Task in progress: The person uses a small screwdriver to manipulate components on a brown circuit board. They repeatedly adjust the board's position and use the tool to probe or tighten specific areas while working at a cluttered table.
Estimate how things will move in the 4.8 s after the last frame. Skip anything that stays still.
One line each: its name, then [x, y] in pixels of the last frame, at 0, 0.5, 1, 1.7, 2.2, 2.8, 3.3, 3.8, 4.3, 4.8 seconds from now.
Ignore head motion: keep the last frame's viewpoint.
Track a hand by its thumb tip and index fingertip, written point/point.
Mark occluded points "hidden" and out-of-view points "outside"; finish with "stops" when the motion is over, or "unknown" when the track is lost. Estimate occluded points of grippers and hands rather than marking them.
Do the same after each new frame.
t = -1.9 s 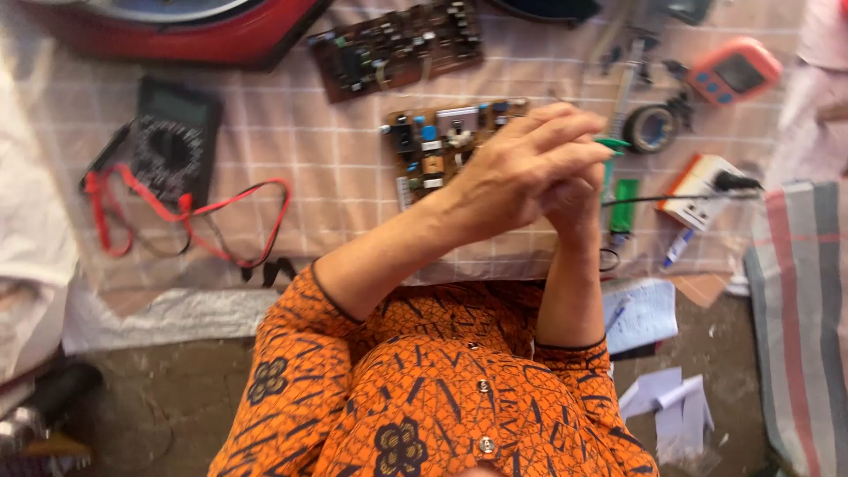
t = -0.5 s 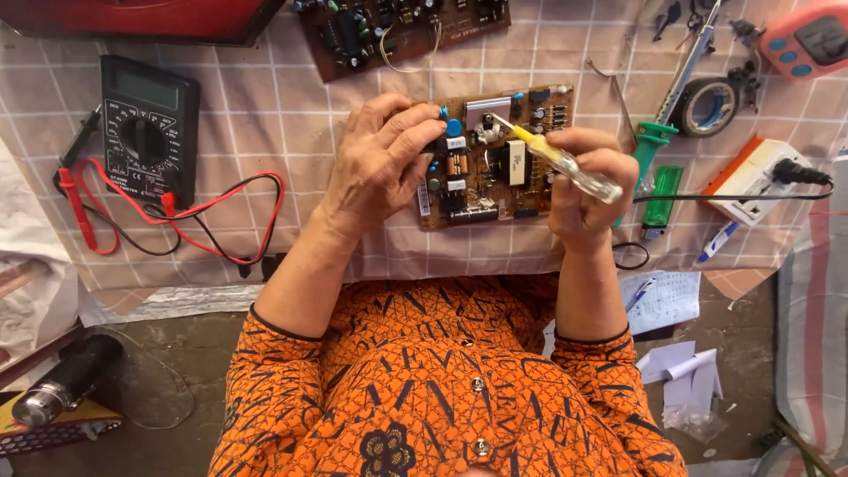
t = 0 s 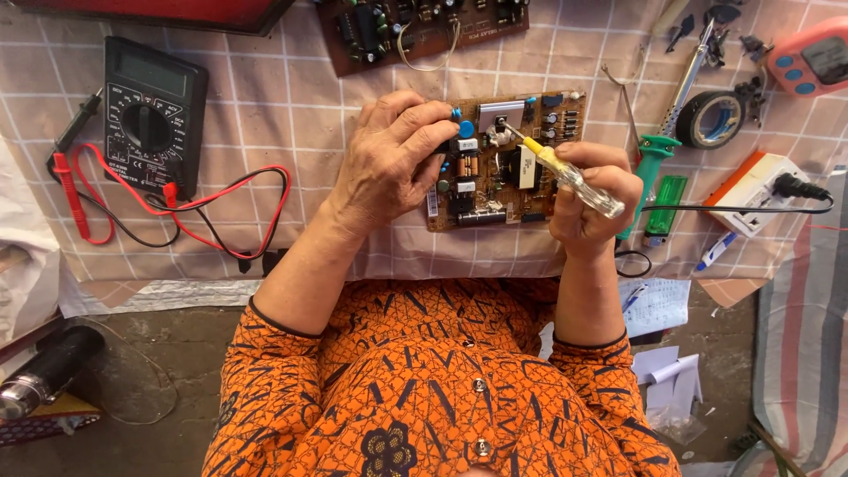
small screwdriver with clear and yellow handle: [559, 168] [544, 172] [550, 211] [417, 228] [400, 150] [410, 133] [423, 134] [432, 131] [409, 130] [422, 109]
light brown circuit board with silver heatsink: [504, 162] [490, 159] [490, 159] [490, 159] [485, 160] stops
left hand: [447, 145]/[458, 126] [405, 301]/[408, 301] [343, 284]/[353, 290] [428, 248]/[429, 226] [390, 167]/[380, 145] [404, 155]/[384, 130] [429, 156]/[419, 128] [445, 153]/[426, 129] [444, 146]/[431, 145] [418, 111]/[436, 90]
right hand: [564, 190]/[587, 175] [537, 191]/[566, 179] [555, 230]/[580, 233] [406, 221]/[407, 209] [531, 229]/[522, 220] [534, 224]/[521, 219] [533, 224]/[520, 219] [533, 224]/[519, 221] [533, 222]/[517, 219] [527, 223]/[522, 217]

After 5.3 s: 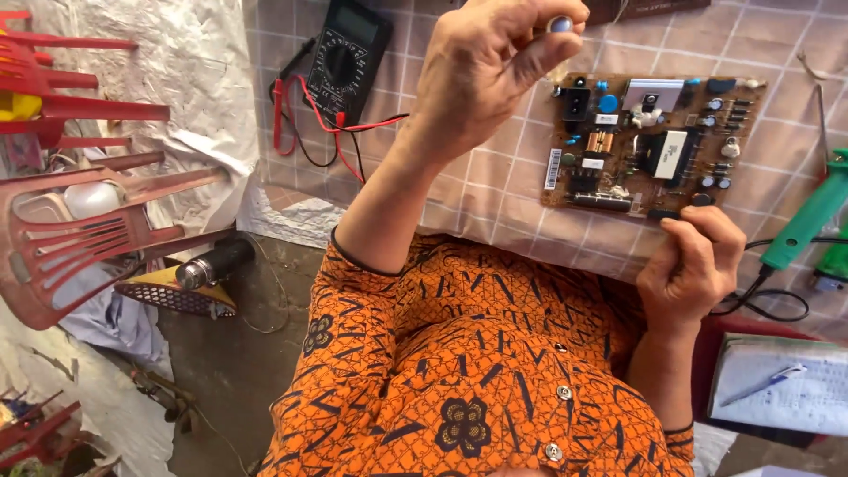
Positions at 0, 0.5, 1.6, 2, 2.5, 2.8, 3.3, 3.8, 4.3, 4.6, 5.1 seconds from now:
small screwdriver with clear and yellow handle: [559, 40] [549, 42] [591, 80] [586, 99] [578, 88] [572, 88] [555, 94] [543, 108] [540, 118] [539, 124] [531, 93]
light brown circuit board with silver heatsink: [648, 147] [647, 134] [696, 158] [696, 165] [710, 173] [710, 179] [657, 158] [629, 162] [638, 164] [642, 163] [641, 144]
left hand: [579, 44]/[584, 17] [579, 36]/[569, 11] [571, 86]/[607, 53] [599, 128]/[591, 82] [598, 112]/[577, 63] [574, 90]/[568, 61] [563, 118]/[598, 80] [582, 129]/[546, 108] [566, 120]/[586, 89] [578, 127]/[582, 101] [539, 100]/[557, 73]
right hand: [674, 233]/[667, 222] [660, 224]/[658, 209] [684, 239]/[671, 226] [688, 236]/[675, 226] [693, 242]/[681, 233] [690, 246]/[679, 236] [682, 241]/[662, 230] [669, 242]/[661, 230] [680, 244]/[670, 234] [681, 245]/[673, 231] [679, 225]/[659, 221]

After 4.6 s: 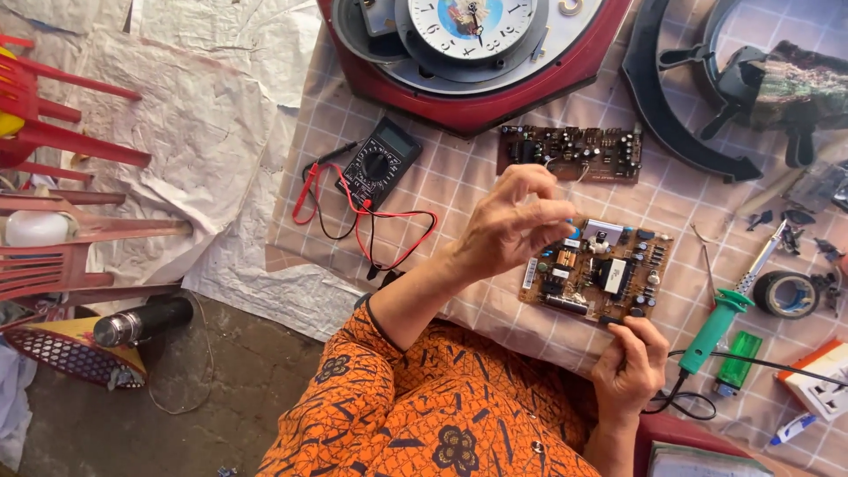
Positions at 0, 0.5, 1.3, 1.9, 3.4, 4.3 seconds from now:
small screwdriver with clear and yellow handle: [546, 225] [541, 206] [543, 199] [552, 188] [555, 182] [557, 190]
light brown circuit board with silver heatsink: [596, 270] [593, 258] [592, 254] stops
left hand: [571, 232]/[576, 217] [545, 211]/[559, 197] [562, 210]/[548, 191] [557, 191]/[577, 174] [559, 189]/[582, 173] [550, 199]/[547, 220]
right hand: [620, 338]/[615, 325] [620, 320]/[606, 316] [618, 320]/[604, 315] [623, 318]/[608, 313] [610, 325]/[608, 314] [610, 321]/[609, 314]

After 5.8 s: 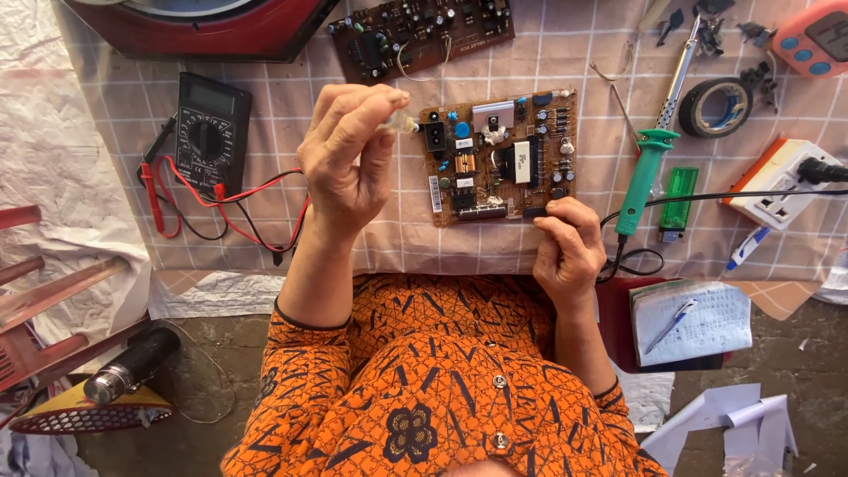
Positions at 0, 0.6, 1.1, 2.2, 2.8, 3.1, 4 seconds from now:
small screwdriver with clear and yellow handle: [395, 122] [385, 134] [381, 134] [368, 129] [380, 125] [370, 121] [380, 128]
left hand: [401, 124]/[402, 102] [413, 150]/[391, 127] [402, 155]/[392, 128] [396, 140]/[384, 105] [402, 143]/[382, 101] [397, 123]/[356, 85] [393, 128]/[385, 101]

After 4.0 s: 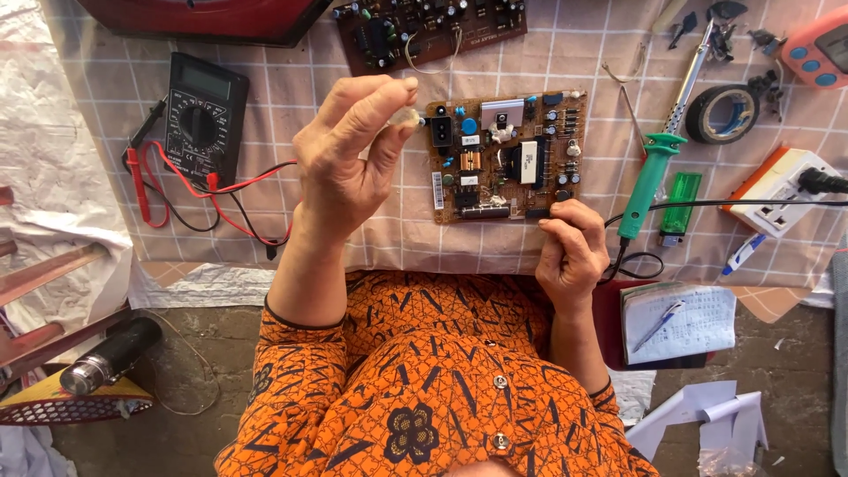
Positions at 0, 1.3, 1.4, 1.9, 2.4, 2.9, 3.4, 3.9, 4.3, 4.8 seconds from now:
small screwdriver with clear and yellow handle: [403, 118] [404, 112] [405, 110] [423, 119] [439, 127] [453, 134] [442, 129] [440, 120] [438, 113] [471, 113]
light brown circuit board with silver heatsink: [506, 158] [505, 154] [506, 156] [506, 153] [522, 160] [538, 173] [531, 183] [531, 170] [523, 167] [523, 166]
left hand: [415, 118]/[411, 90] [406, 107]/[424, 104] [402, 92]/[407, 83] [384, 86]/[401, 111] [423, 102]/[439, 132] [431, 98]/[446, 131] [391, 102]/[426, 122] [381, 113]/[418, 123] [393, 102]/[429, 116] [472, 111]/[454, 96]
right hand: [549, 225]/[543, 223] [546, 223]/[542, 221] [546, 222]/[543, 220] [548, 223]/[544, 220] [576, 223]/[555, 221] [584, 231]/[572, 231] [582, 236]/[563, 232] [580, 227]/[563, 223] [575, 223]/[558, 219] [574, 223]/[556, 219]

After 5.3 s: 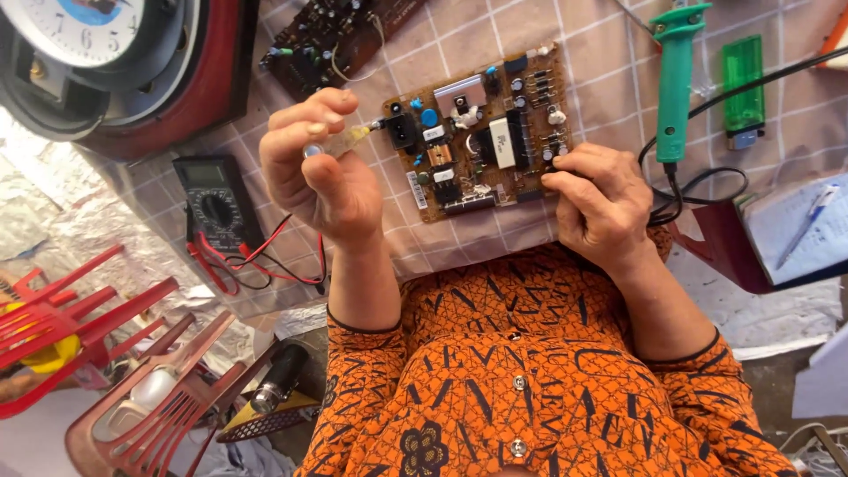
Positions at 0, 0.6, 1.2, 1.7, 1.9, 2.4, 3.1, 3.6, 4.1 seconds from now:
small screwdriver with clear and yellow handle: [339, 142] [298, 154] [292, 172] [323, 167] [321, 161] [343, 195] [361, 243] [385, 230] [405, 228]
light brown circuit board with silver heatsink: [481, 134] [476, 136] [477, 138] [475, 140] [476, 140] [467, 147] [469, 144] stops
left hand: [317, 169]/[328, 134] [260, 176]/[278, 142] [251, 200]/[274, 144] [282, 190]/[313, 151] [285, 188]/[308, 140] [294, 233]/[325, 196] [327, 264]/[331, 249] [363, 246]/[374, 233] [416, 252]/[412, 226]
right hand: [565, 178]/[542, 181] [558, 186]/[540, 180] [557, 180]/[542, 181] [551, 179]/[540, 180] [553, 180]/[540, 179] [560, 180]/[536, 184] [486, 207]/[506, 176] [489, 209]/[508, 175] [489, 197]/[505, 168]

